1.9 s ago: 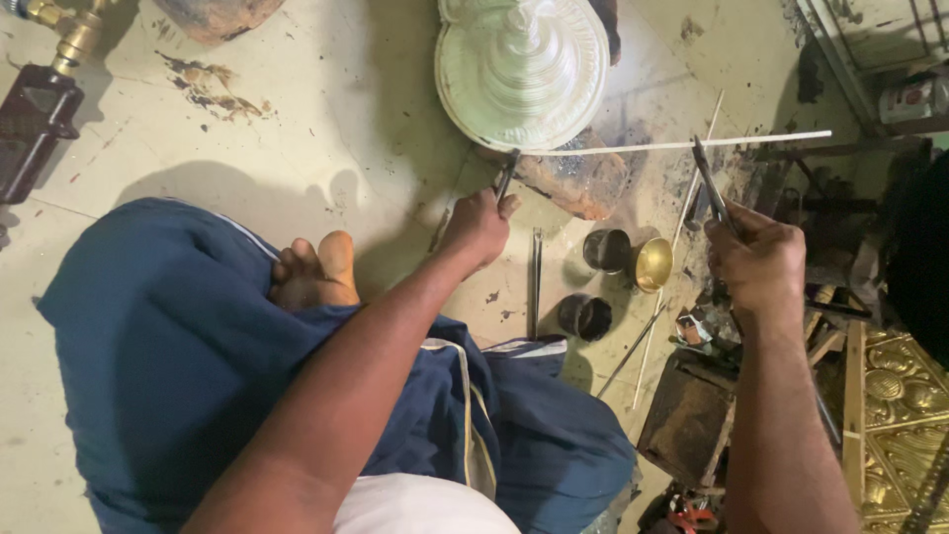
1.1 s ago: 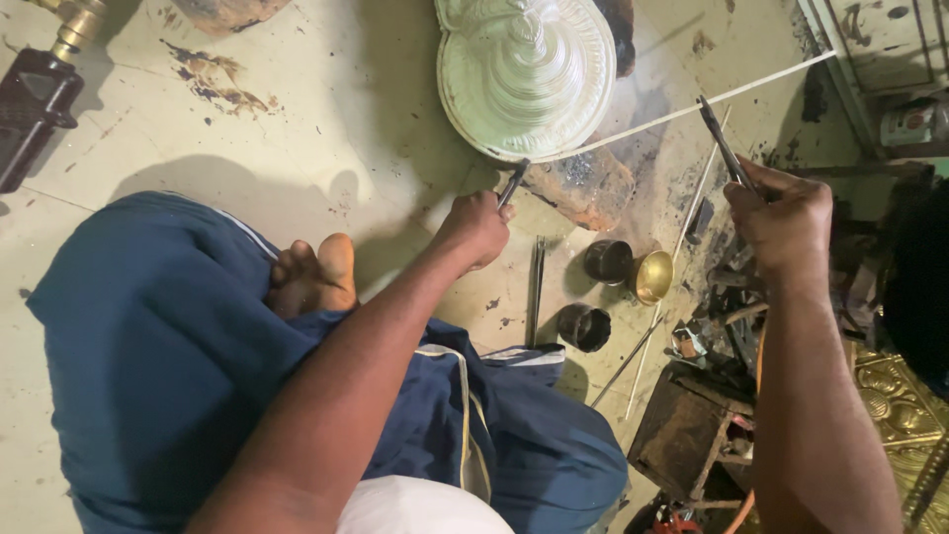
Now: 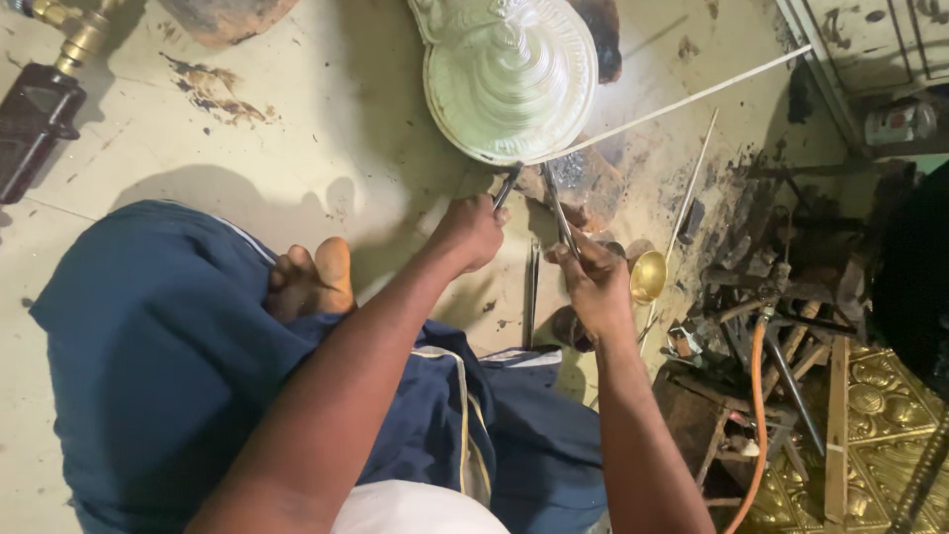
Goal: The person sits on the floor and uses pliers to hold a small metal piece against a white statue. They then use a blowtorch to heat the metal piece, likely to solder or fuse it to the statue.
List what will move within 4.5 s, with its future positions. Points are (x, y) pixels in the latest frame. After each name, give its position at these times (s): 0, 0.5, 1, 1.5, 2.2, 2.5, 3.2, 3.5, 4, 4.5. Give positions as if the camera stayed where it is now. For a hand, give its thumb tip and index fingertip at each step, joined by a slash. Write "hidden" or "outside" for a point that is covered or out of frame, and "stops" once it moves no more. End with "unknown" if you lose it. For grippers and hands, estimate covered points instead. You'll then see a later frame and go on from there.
white-silver statue with round halo: (507, 64) (503, 66) (500, 57) (505, 52) (564, 110) stops
thin silver metal strip: (670, 107) (664, 108) (662, 104) (678, 135) (601, 263) (605, 263) (593, 266) (593, 268) stops
short dark pliers: (504, 191) (502, 191) (501, 189) (496, 192) (474, 222) (484, 223) (467, 215) (472, 221) (471, 217) (464, 219)
long-nose metal pliers: (562, 220) (554, 223) (545, 205) (530, 218) (493, 252) (491, 248) (522, 263) (522, 262) (519, 261) (525, 267)
left hand: (504, 210)/(488, 219) (504, 213)/(489, 219) (496, 213)/(485, 214) (495, 218)/(479, 224) (486, 236)/(460, 231) (492, 238)/(469, 237) (469, 232)/(444, 227) (484, 238)/(458, 231) (485, 237)/(458, 237) (477, 239)/(452, 242)
right hand: (559, 249)/(559, 226) (554, 260)/(552, 234) (537, 241)/(542, 214) (512, 255)/(505, 244) (463, 268)/(452, 267) (467, 273)/(457, 276) (518, 284)/(513, 277) (516, 281)/(513, 280) (512, 283)/(508, 284) (517, 287)/(508, 295)

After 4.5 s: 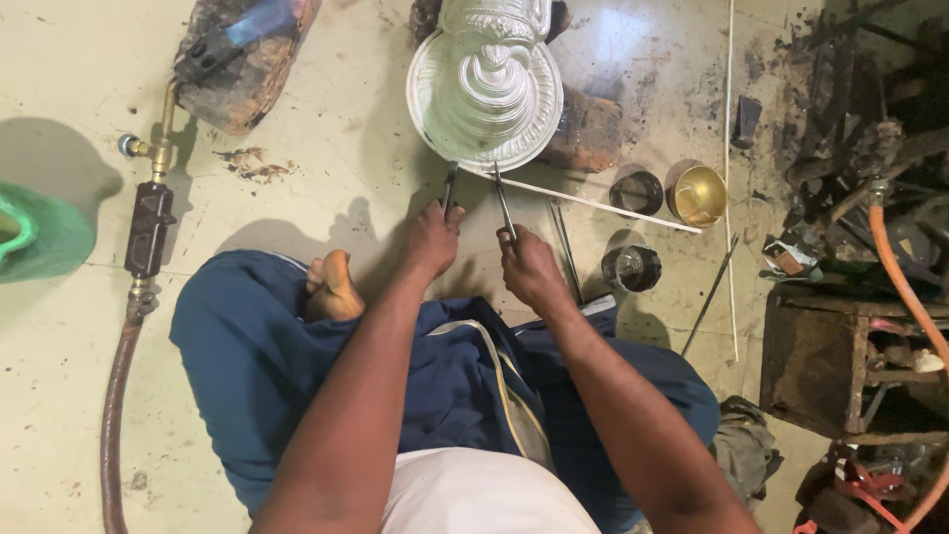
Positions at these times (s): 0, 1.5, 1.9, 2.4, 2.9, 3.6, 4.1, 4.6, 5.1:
white-silver statue with round halo: (488, 70) (482, 70) (475, 70) (472, 70) (471, 70) (480, 69) (486, 32) (479, 15) (481, 10)
thin silver metal strip: (580, 200) (574, 186) (578, 163) (571, 144) (567, 135) (584, 132) (637, 55) (635, 38) (644, 26)
short dark pliers: (448, 191) (437, 190) (437, 191) (437, 191) (438, 192) (452, 194) (473, 179) (476, 165) (482, 157)
long-nose metal pliers: (506, 212) (601, 224) (610, 200) (610, 179) (608, 165) (624, 168) (567, 203) (549, 138) (576, 169)
left hand: (462, 204)/(448, 216) (452, 199)/(434, 213) (450, 203)/(436, 219) (450, 199)/(433, 210) (451, 197)/(433, 207) (463, 203)/(449, 215) (488, 174)/(481, 200) (498, 153)/(491, 181) (498, 157)/(495, 181)
right hand: (501, 232)/(501, 243) (594, 261)/(590, 246) (606, 235)/(600, 225) (609, 205)/(600, 202) (612, 192)/(603, 187) (619, 191)/(609, 180) (554, 215)/(552, 208) (543, 165)/(549, 159) (553, 160)/(559, 154)

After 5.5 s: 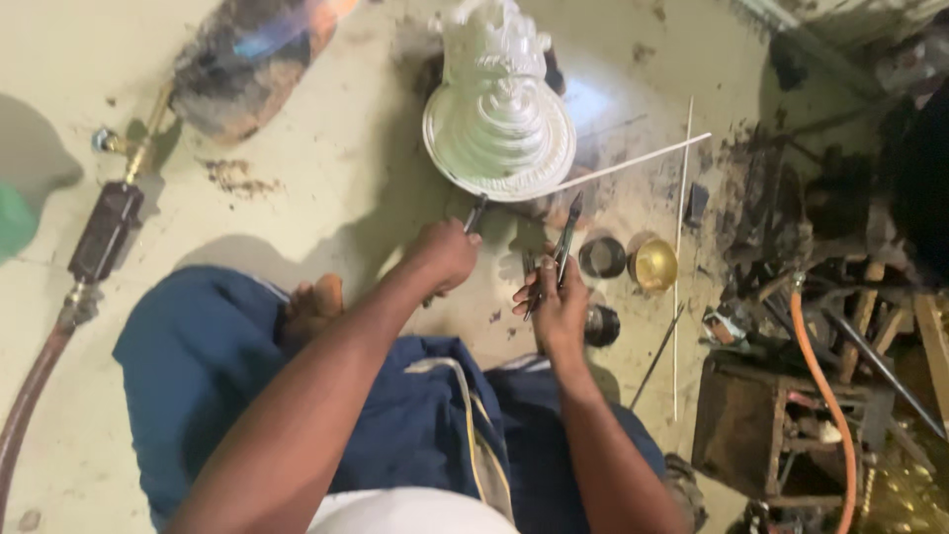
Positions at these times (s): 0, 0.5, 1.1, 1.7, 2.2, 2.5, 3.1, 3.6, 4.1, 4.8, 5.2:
white-silver statue with round halo: (497, 98) (485, 113) (487, 112) (470, 109) (465, 109) (465, 109) (465, 111) (465, 111) (460, 111) stops
thin silver metal strip: (608, 169) (582, 188) (581, 187) (560, 201) (551, 206) (550, 207) (549, 207) (545, 205) (540, 189) (538, 170) (538, 173)
short dark pliers: (470, 224) (448, 229) (448, 227) (442, 234) (441, 229) stops
long-nose metal pliers: (562, 246) (522, 264) (516, 246) (481, 244) (462, 239) (461, 239) (548, 260) (564, 249) (566, 226) (560, 204) (567, 216)
left hand: (476, 237)/(458, 252) (458, 241)/(443, 249) (457, 241)/(440, 248) (457, 238)/(436, 241) (456, 235)/(440, 245) (456, 236)/(440, 250) (452, 239)/(436, 252) stops
right hand: (547, 268)/(542, 255) (518, 286)/(522, 265) (511, 268)/(520, 239) (479, 264)/(480, 252) (454, 262)/(458, 250) (451, 265)/(459, 248) (543, 274)/(544, 254) (553, 266)/(558, 236) (565, 254)/(557, 217) (558, 224)/(554, 201) (560, 248)/(561, 221)

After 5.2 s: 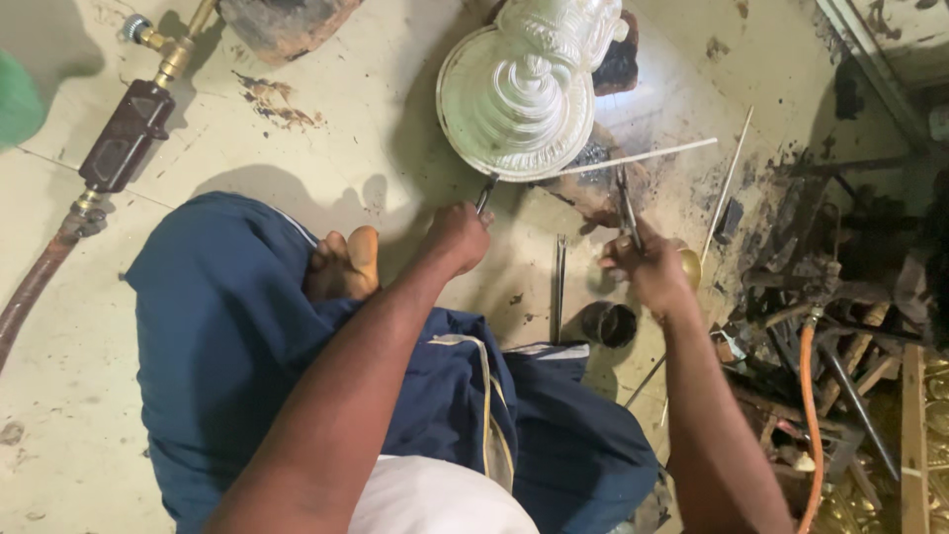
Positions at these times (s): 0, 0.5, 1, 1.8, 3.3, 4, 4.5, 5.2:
white-silver statue with round halo: (529, 77) (532, 75) (529, 74) (529, 64) (571, 59) (580, 52) (567, 56) (547, 81)
thin silver metal strip: (608, 163) (615, 162) (612, 163) (604, 165) (690, 127) (717, 101) (701, 111) (646, 156)
short dark pliers: (482, 200) (484, 202) (483, 202) (477, 195) (531, 187) (549, 182) (538, 189) (505, 209)
long-nose metal pliers: (629, 215) (534, 233) (532, 221) (524, 213) (584, 223) (586, 189) (601, 203) (559, 251)
left hand: (490, 216)/(474, 228) (493, 212)/(476, 225) (496, 216)/(479, 225) (490, 209)/(473, 199) (539, 209)/(517, 223) (571, 197)/(537, 229) (532, 223)/(530, 216) (504, 228)/(493, 233)
right hand: (615, 248)/(620, 219) (532, 261)/(531, 234) (521, 244)/(521, 239) (512, 240)/(501, 245) (573, 242)/(574, 230) (571, 210)/(577, 203) (590, 212)/(598, 200) (557, 283)/(554, 252)

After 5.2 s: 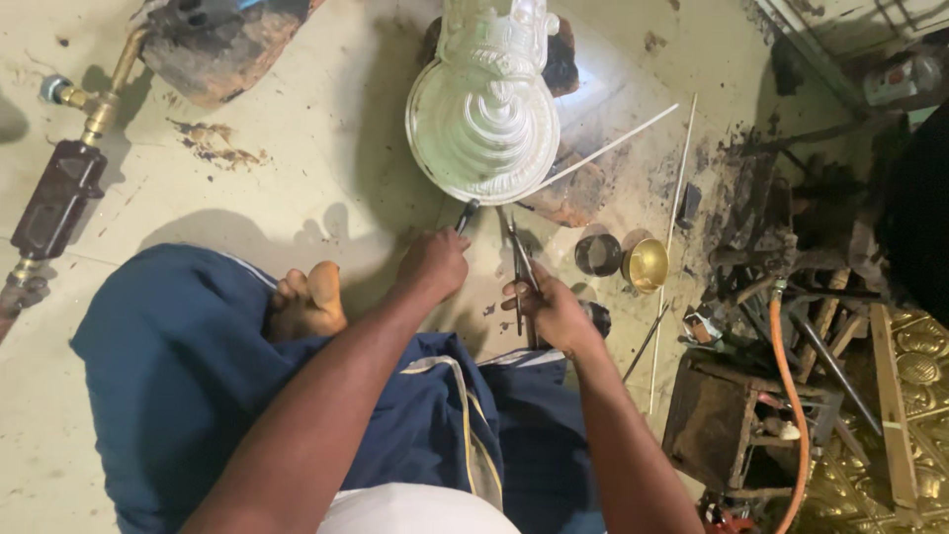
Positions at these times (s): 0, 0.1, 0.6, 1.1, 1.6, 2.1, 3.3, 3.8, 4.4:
white-silver statue with round halo: (486, 95) (486, 94) (485, 94) (483, 92) (468, 87) (459, 91) stops
thin silver metal strip: (592, 157) (591, 157) (587, 159) (580, 164) (558, 174) (552, 178) (549, 178) (548, 165) (544, 150)
short dark pliers: (463, 224) (462, 222) (461, 222) (447, 218) (451, 222) (445, 218) stops
long-nose metal pliers: (520, 260) (521, 255) (539, 240) (521, 236) (478, 232) (464, 234) (581, 219) (586, 204) (585, 185)
left hand: (463, 243)/(454, 249) (463, 241)/(455, 245) (464, 242)/(451, 247) (457, 230)/(438, 237) (465, 230)/(447, 235) (462, 226)/(444, 237) stops
right hand: (522, 292)/(515, 261) (521, 282)/(519, 244) (534, 255)/(538, 222) (522, 260)/(525, 236) (474, 261)/(477, 241) (454, 265)/(466, 239) (574, 245)/(577, 213) (588, 229)/(586, 191) (589, 210)/(590, 173)

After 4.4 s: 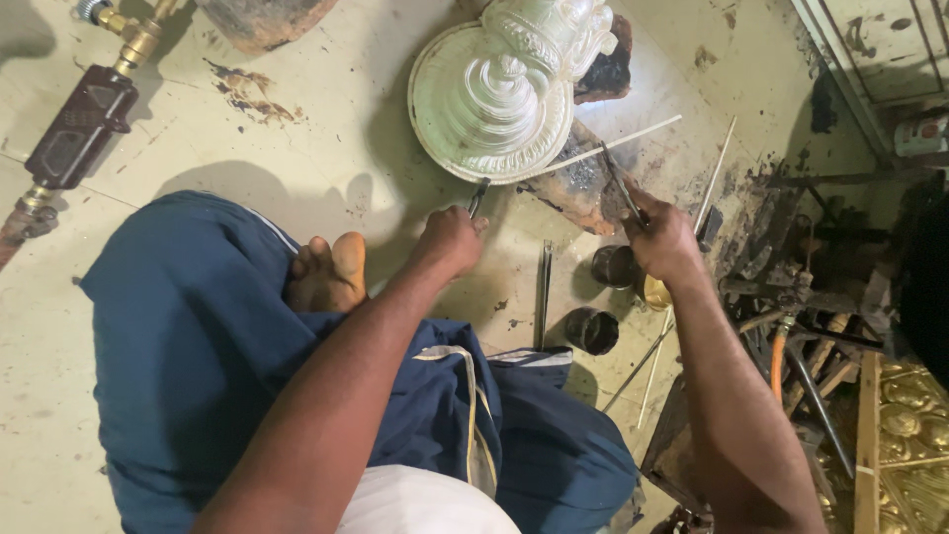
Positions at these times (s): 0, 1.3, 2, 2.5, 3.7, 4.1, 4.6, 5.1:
white-silver statue with round halo: (507, 77) (506, 69) (565, 117) (566, 111) (563, 113) (564, 113) (547, 94) (514, 86)
thin silver metal strip: (590, 153) (588, 159) (566, 231) (564, 231) (555, 229) (558, 228) (561, 206) (578, 171)
long-nose metal pliers: (626, 194) (535, 217) (505, 242) (496, 238) (552, 294) (570, 278) (581, 254) (608, 213)
right hand: (626, 221)/(632, 183) (531, 244)/(528, 226) (485, 259)/(477, 251) (482, 252)/(474, 247) (541, 308)/(537, 296) (556, 292)/(567, 265) (570, 271)/(580, 241) (600, 232)/(605, 202)

